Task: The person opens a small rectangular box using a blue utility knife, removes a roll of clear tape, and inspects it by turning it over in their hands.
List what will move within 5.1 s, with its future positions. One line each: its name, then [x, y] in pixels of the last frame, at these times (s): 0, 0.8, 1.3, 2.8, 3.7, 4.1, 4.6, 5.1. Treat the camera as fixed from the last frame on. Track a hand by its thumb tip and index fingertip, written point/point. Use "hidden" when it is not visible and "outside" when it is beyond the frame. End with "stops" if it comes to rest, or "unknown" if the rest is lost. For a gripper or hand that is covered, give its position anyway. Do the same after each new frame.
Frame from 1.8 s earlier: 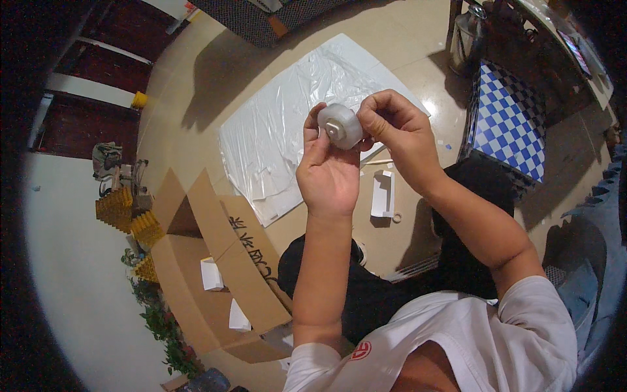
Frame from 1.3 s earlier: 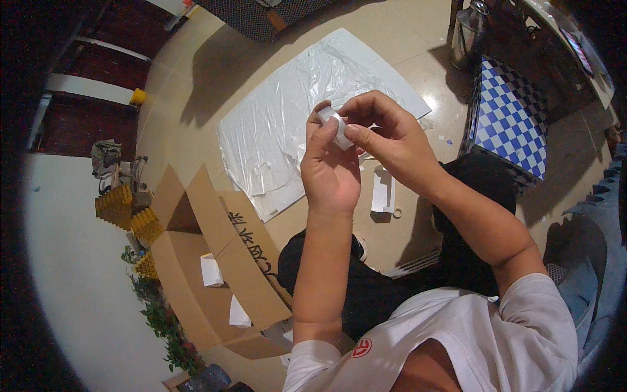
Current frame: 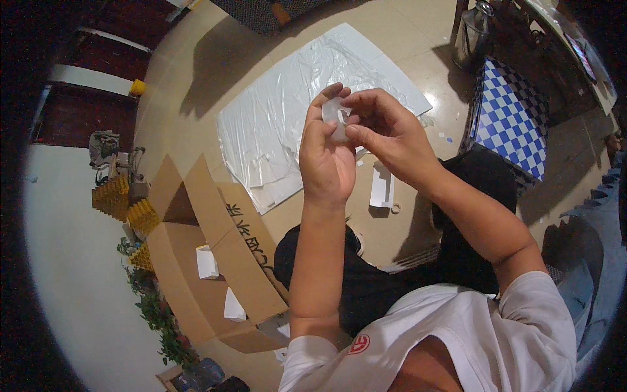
roll of clear tape: [337, 119] [337, 122] [351, 128] [354, 125] [354, 132] [353, 134] [356, 141] [356, 146]
left hand: [329, 124]/[334, 87] [316, 115]/[332, 91] [331, 109]/[342, 89] [353, 124]/[359, 100] [343, 125]/[356, 108] [340, 124]/[357, 107] [349, 131]/[366, 112] [352, 136]/[370, 115]
right hand: [352, 130]/[348, 108] [384, 92]/[360, 88] [359, 115]/[354, 109] [366, 120]/[368, 122] [366, 122]/[370, 130] [364, 118]/[369, 130] [366, 128]/[373, 135] [365, 136]/[373, 143]

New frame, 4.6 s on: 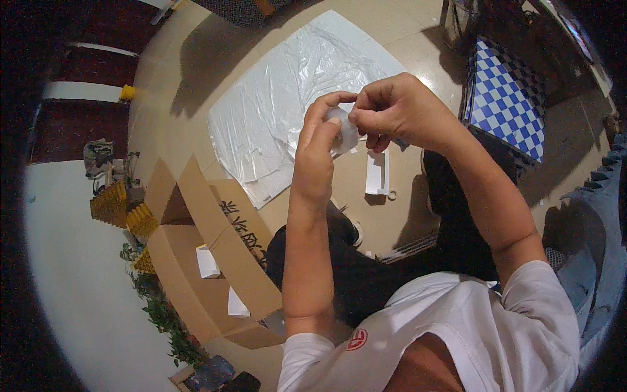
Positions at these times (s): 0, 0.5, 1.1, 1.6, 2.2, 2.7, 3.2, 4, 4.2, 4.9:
roll of clear tape: [341, 130] [341, 136] [341, 138] [338, 137] [341, 141] [343, 144] [342, 140] stops
left hand: [333, 120]/[350, 98] [335, 125]/[354, 102] [338, 128]/[354, 106] [329, 125]/[349, 102] [338, 129]/[353, 106] [340, 132]/[355, 108] [339, 124]/[353, 105] [336, 121]/[353, 105] [336, 122]/[350, 106] [332, 117]/[346, 104]
right hand: [351, 116]/[359, 123] [349, 125]/[359, 131] [349, 122]/[361, 134] [345, 125]/[358, 134] [349, 125]/[363, 138] [352, 133]/[370, 147] [349, 122]/[364, 138] [347, 127]/[366, 144] [348, 127]/[365, 145] [349, 121]/[360, 143]

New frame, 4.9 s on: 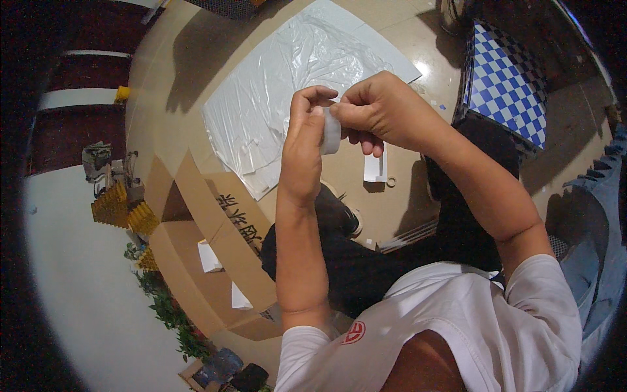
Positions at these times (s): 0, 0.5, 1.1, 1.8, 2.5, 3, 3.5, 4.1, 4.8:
roll of clear tape: [329, 128] [301, 110] [314, 110] [320, 108] [318, 109] [313, 106] [312, 104] [333, 89] [325, 93]
left hand: [318, 108]/[333, 93] [273, 104]/[287, 82] [307, 112]/[305, 96] [305, 118]/[314, 93] [299, 108]/[312, 93] [290, 100]/[306, 86] [287, 106]/[302, 83] [319, 98]/[312, 69] [311, 95]/[307, 86]
right hand: [335, 110]/[349, 132] [320, 126]/[321, 109] [339, 110]/[322, 90] [342, 106]/[327, 90] [337, 109]/[327, 93] [330, 106]/[324, 86] [331, 96]/[328, 80] [343, 75]/[335, 85] [343, 69]/[330, 83]

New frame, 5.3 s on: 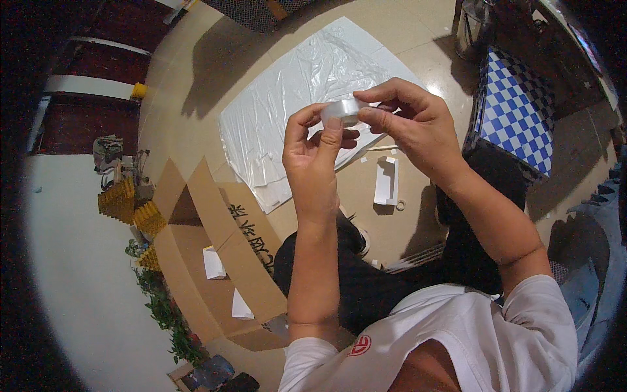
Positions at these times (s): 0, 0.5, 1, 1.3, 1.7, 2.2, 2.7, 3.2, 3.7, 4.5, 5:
roll of clear tape: [345, 113] [348, 125] [353, 131] [356, 133] [352, 133] [358, 136] [353, 136] [352, 129] [363, 135] [362, 141] [359, 140]
left hand: [336, 118]/[328, 107] [356, 130]/[343, 114] [373, 137]/[351, 109] [372, 140]/[344, 110] [355, 138]/[332, 110] [368, 143]/[346, 111] [359, 143]/[336, 112] [365, 132]/[348, 114] [371, 141]/[365, 124] [369, 143]/[363, 129] [373, 141]/[361, 131]
right hand: [366, 114]/[361, 100] [366, 115]/[367, 117] [369, 125]/[375, 123] [372, 126]/[381, 126] [369, 124]/[377, 126] [371, 129]/[377, 127] [370, 133]/[372, 132] [372, 116]/[372, 121] [371, 122]/[376, 124] [370, 129]/[377, 129] [373, 131]/[377, 130]

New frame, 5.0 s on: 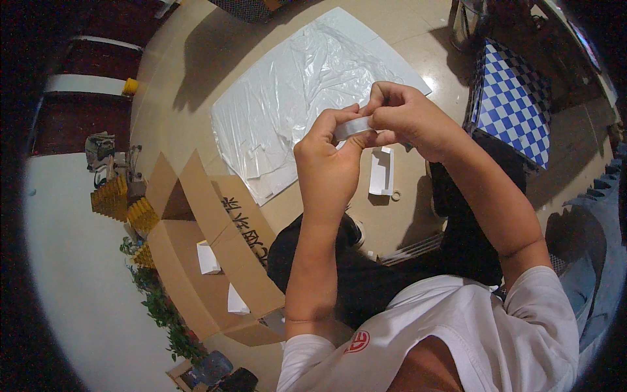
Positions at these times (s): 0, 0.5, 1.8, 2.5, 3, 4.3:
roll of clear tape: [356, 127] [356, 127] [355, 128] [352, 123] [342, 115] [359, 106]
left hand: [370, 128]/[358, 118] [366, 130]/[356, 118] [365, 131]/[357, 120] [364, 124]/[353, 114] [346, 120]/[342, 107] [344, 112]/[348, 95]
right hand: [371, 118]/[374, 118] [369, 116]/[375, 114] [370, 120]/[374, 116] [365, 107]/[365, 108] [364, 115]/[349, 101] [368, 101]/[352, 92]

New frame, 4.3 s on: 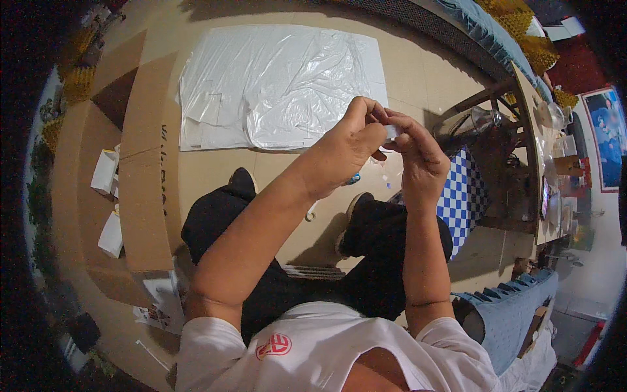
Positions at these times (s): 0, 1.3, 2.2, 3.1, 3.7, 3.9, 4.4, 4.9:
roll of clear tape: [390, 132] [390, 133] [394, 129] [385, 135] [383, 150] [380, 149] [377, 148] [377, 157]
left hand: [381, 128]/[387, 118] [383, 130]/[382, 121] [388, 127]/[391, 121] [379, 116]/[376, 121] [391, 129]/[375, 132] [389, 126]/[377, 135] [384, 118]/[377, 136] [388, 130]/[377, 142]
right hand: [397, 134]/[392, 118] [399, 136]/[393, 118] [409, 134]/[404, 116] [390, 137]/[394, 126] [391, 145]/[392, 148] [391, 146]/[390, 149] [388, 144]/[388, 146] [387, 148]/[388, 157]

